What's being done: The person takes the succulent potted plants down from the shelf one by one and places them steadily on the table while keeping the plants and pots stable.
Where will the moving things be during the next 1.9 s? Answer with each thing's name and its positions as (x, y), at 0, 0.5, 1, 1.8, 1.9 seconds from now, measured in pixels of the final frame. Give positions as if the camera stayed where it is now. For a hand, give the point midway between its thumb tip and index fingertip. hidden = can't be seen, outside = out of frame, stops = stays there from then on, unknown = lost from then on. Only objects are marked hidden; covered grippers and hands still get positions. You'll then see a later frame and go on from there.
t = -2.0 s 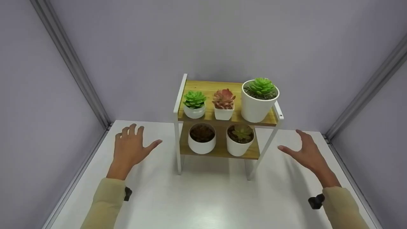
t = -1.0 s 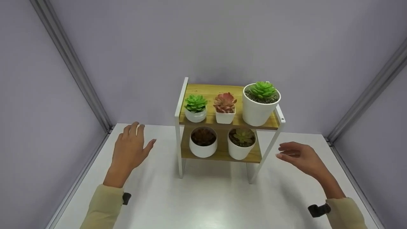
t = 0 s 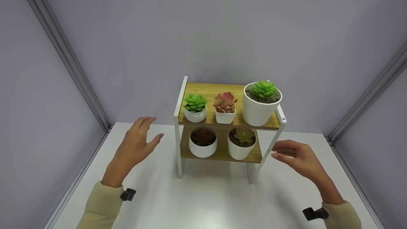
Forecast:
left hand: (160, 126) (162, 123) (166, 116) (179, 102) (181, 102)

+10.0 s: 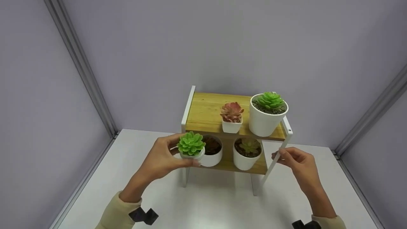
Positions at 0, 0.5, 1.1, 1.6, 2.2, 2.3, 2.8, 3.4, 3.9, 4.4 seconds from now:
small green succulent in round white pot: (191, 148) (191, 159) (188, 166) (183, 169) (173, 166) (171, 165) (166, 161) (163, 158) stops
left hand: (198, 148) (197, 158) (194, 165) (189, 168) (178, 164) (177, 164) (171, 160) (168, 157) stops

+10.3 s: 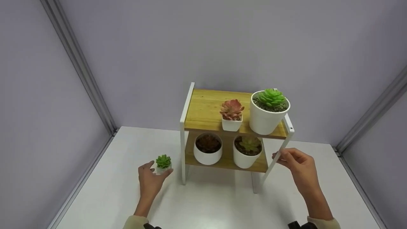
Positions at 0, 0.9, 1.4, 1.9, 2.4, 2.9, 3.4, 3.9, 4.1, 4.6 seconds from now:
left hand: (164, 164) (170, 157) (176, 151) (182, 149) (187, 148) (197, 141) (204, 134) (209, 127) (211, 123) (216, 117)

